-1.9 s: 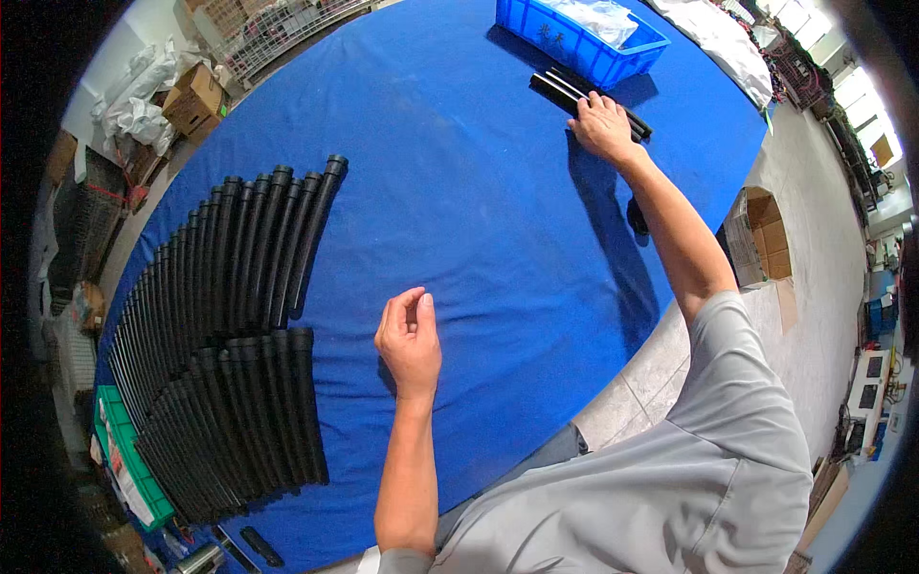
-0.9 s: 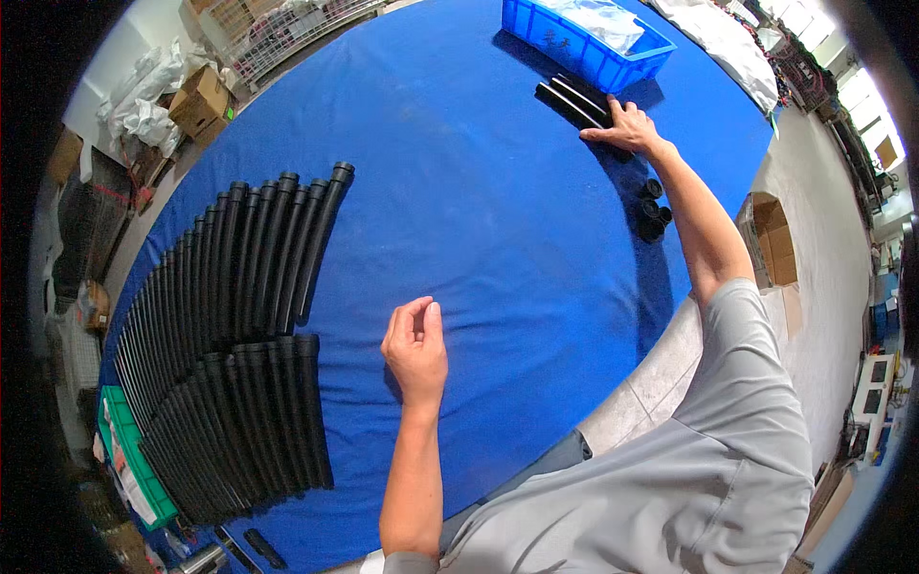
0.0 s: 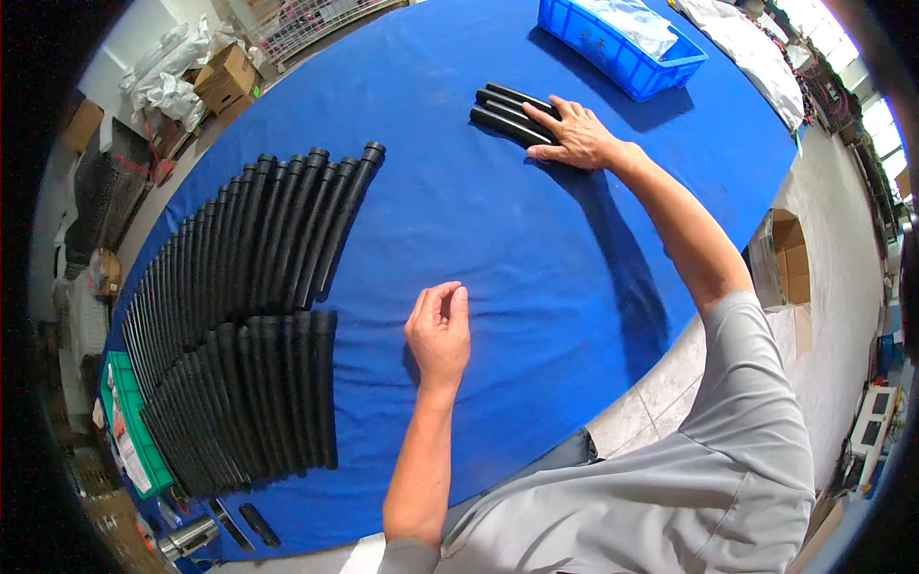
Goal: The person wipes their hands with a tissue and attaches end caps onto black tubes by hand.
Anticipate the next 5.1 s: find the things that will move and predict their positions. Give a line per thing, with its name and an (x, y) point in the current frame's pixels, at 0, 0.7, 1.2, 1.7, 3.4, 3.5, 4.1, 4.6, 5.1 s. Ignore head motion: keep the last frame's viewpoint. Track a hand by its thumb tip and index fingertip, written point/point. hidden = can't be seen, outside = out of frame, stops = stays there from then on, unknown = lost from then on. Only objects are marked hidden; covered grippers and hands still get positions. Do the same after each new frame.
black plastic tube: (526, 136) (519, 186) (468, 349) (459, 356) (460, 357) (461, 357) (458, 356) (457, 365) (460, 383)
black round end cap: (672, 234) (672, 234) (672, 234) (672, 234) (672, 234) (672, 234) (502, 228) (487, 227) (487, 227)
cluster of three black end caps: (674, 212) (674, 212) (674, 212) (674, 212) (626, 171) stops
left hand: (458, 289)/(455, 286) (453, 292)/(447, 281) (453, 364)/(443, 331) (452, 372)/(444, 350) (456, 371)/(449, 349) (456, 371)/(449, 349) (455, 369)/(447, 349) (453, 379)/(443, 357) (451, 416)/(438, 390)
right hand: (529, 153)/(523, 104) (538, 203)/(511, 181) (488, 353)/(478, 324) (657, 241)/(700, 217) (615, 193)/(657, 146) (618, 204)/(667, 159) (503, 239)/(497, 197) (449, 295)/(432, 267) (480, 380)/(419, 362)

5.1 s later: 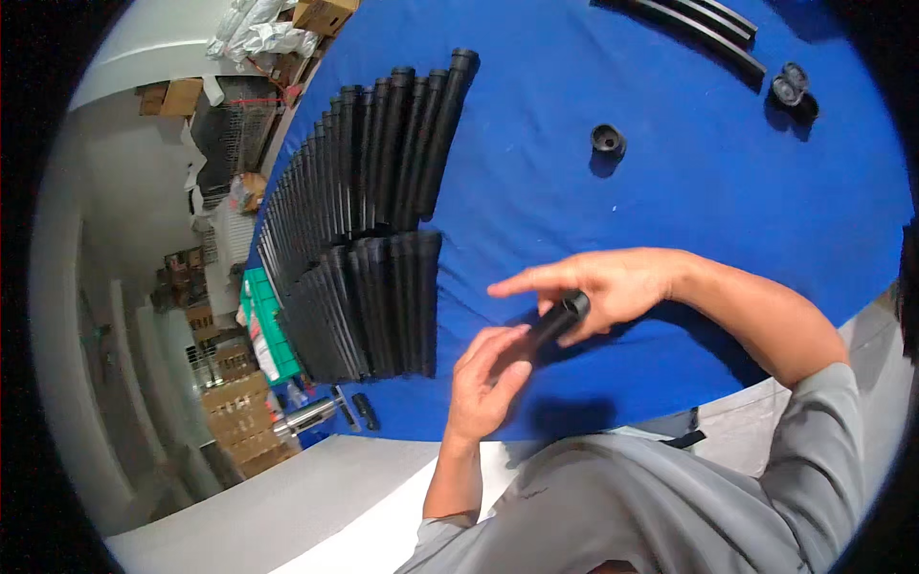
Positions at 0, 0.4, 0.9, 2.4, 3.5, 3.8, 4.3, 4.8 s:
black plastic tube: (543, 331) (540, 340) (530, 348) (456, 353) (531, 362) (539, 353) (527, 327) (532, 310)
left hand: (530, 362)/(525, 330) (531, 378)/(520, 337) (510, 363)/(522, 341) (432, 368)/(458, 319) (515, 371)/(528, 347) (530, 380)/(536, 341) (538, 452)/(568, 438) outside
right hand: (562, 336)/(502, 302) (560, 365)/(508, 349) (559, 362)/(517, 349) (559, 370)/(527, 343) (568, 373)/(546, 369) (565, 374)/(515, 364) (557, 344)/(527, 329) (564, 320)/(530, 298)

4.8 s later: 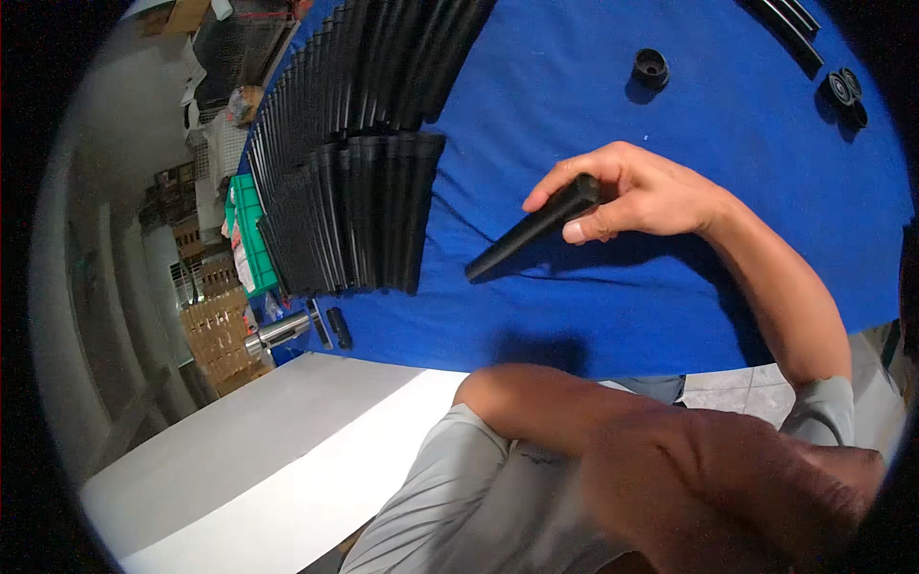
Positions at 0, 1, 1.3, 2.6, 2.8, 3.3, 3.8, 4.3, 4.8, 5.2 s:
black plastic tube: (534, 228) (533, 231) (533, 230) (537, 269) (535, 289) (542, 262) (529, 241) (521, 245) (514, 240) (507, 242)
black round end cap: (650, 69) (650, 69) (650, 69) (650, 69) (650, 69) (650, 69) (643, 72) (596, 102) (571, 184) (554, 185)
left hand: (665, 572)/outside (815, 484)/(835, 503) (815, 480)/(833, 498) (522, 302)/(505, 265) (510, 329)/(512, 296) (526, 255)/(543, 212) (513, 208)/(535, 169) (498, 212)/(519, 175) (534, 253)/(534, 212) (538, 236)/(528, 199)
right hand: (569, 245)/(533, 216) (566, 242)/(534, 215) (567, 241)/(535, 213) (567, 289)/(514, 260) (570, 312)/(513, 288) (569, 262)/(544, 243) (626, 88)/(647, 52) (580, 131)/(561, 78) (569, 200)/(544, 174) (560, 206)/(540, 181)

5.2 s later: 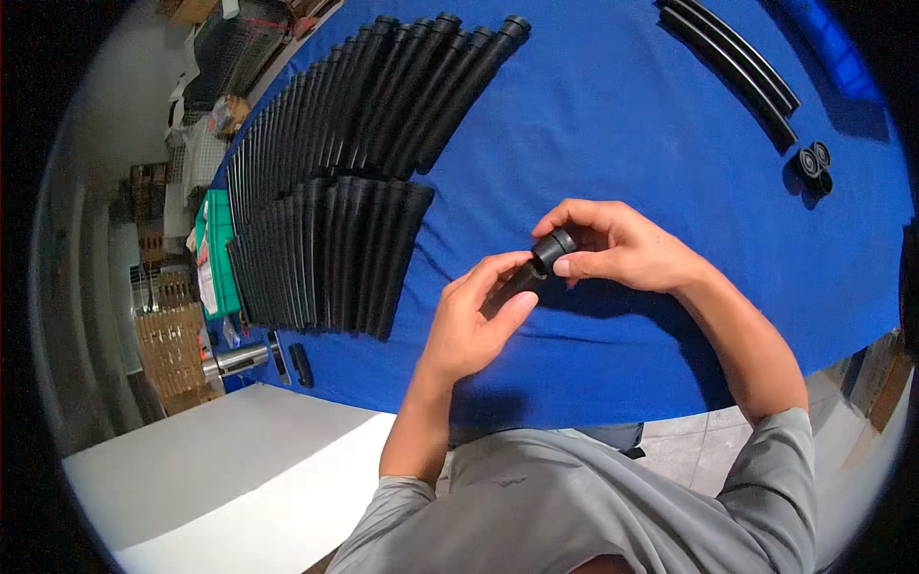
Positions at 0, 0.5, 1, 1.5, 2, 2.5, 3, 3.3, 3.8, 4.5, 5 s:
black plastic tube: (500, 298) (498, 301) (492, 303) (481, 291) (479, 218) (483, 230) (484, 228) (485, 235) (500, 245) (510, 233) (484, 242)
black round end cap: (553, 248) (559, 248) (565, 247) (586, 254) (602, 199) (596, 214) (601, 206) (587, 203) (606, 203) (610, 207) (582, 220)
left hand: (531, 295)/(523, 258) (547, 281)/(537, 246) (552, 271)/(544, 242) (557, 282)/(552, 246) (499, 234)/(481, 184) (491, 234)/(484, 206) (498, 231)/(489, 204) (494, 232)/(485, 211) (506, 235)/(508, 212) (469, 232)/(495, 216) (486, 251)/(474, 222)
right hand: (557, 269)/(537, 242) (566, 265)/(549, 231) (572, 261)/(558, 229) (572, 269)/(566, 250) (582, 208)/(574, 193) (577, 230)/(572, 210) (582, 227)/(572, 200) (597, 241)/(573, 153) (586, 222)/(579, 196) (583, 235)/(575, 197) (561, 242)/(556, 219)

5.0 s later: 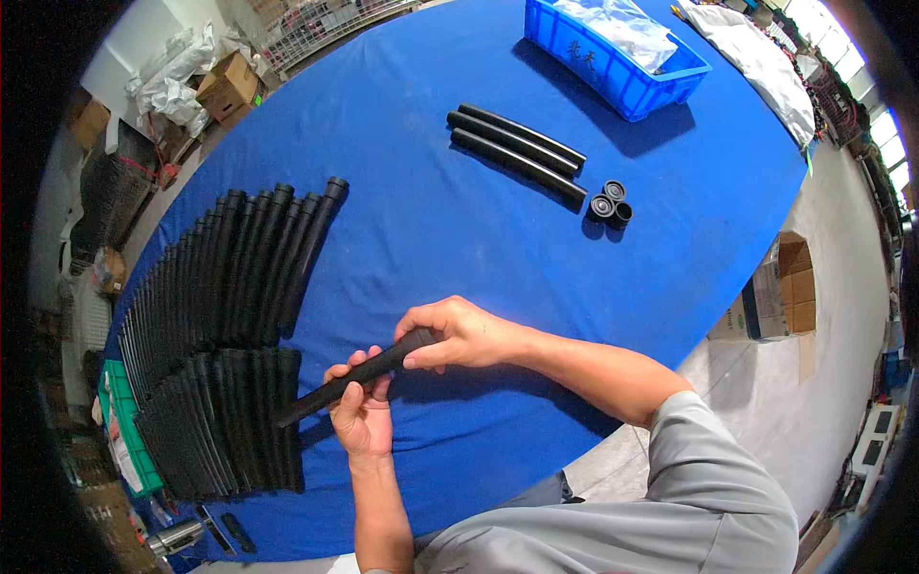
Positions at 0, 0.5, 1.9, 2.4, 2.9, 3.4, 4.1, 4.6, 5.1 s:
black round end cap: (421, 340) (419, 342) (418, 348) (416, 342) (409, 343) (412, 334) (412, 345) (411, 349) (402, 352)
left hand: (356, 387)/(340, 366) (354, 386)/(339, 368) (342, 379)/(336, 365) (345, 382)/(333, 363) (345, 375)/(335, 358) (344, 377)/(334, 360) (341, 378)/(332, 360) stops
right hand: (409, 362)/(402, 345) (407, 364)/(399, 348) (409, 374)/(394, 339) (410, 373)/(392, 340) (411, 362)/(390, 335) (407, 359)/(389, 327) (409, 371)/(393, 342) stops

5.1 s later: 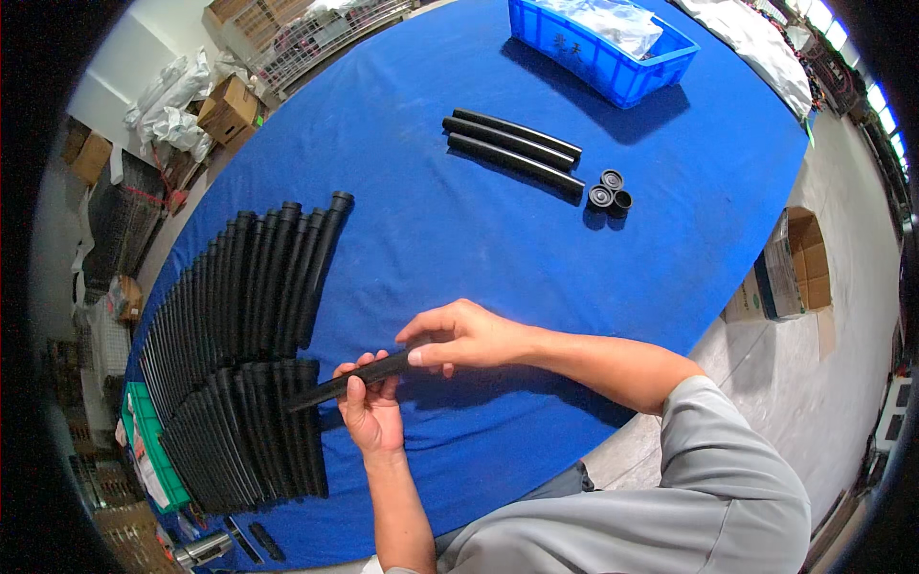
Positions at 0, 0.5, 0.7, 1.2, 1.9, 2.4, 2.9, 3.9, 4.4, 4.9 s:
black plastic tube: (352, 380) (355, 379) (356, 378) (356, 378) (359, 371) (361, 369) (358, 372) (366, 367) stops
black round end cap: (415, 356) (425, 348) (428, 343) (431, 341) (430, 340) (432, 342) (427, 339) (445, 326) (442, 332) (438, 338)
left hand: (352, 380)/(347, 364) (354, 380)/(347, 364) (359, 379)/(349, 363) (360, 381)/(350, 363) (354, 381)/(346, 362) (354, 376)/(350, 360) (352, 376)/(348, 360) (374, 367)/(368, 351) (367, 372)/(359, 356) (363, 375)/(356, 357)
right hand: (420, 371)/(401, 344) (417, 368)/(398, 334) (417, 366)/(399, 337) (417, 367)/(409, 347) (416, 364)/(404, 341) (416, 363)/(403, 339) (418, 363)/(404, 339) (437, 351)/(425, 331) (428, 355)/(416, 335) (421, 360)/(406, 339)

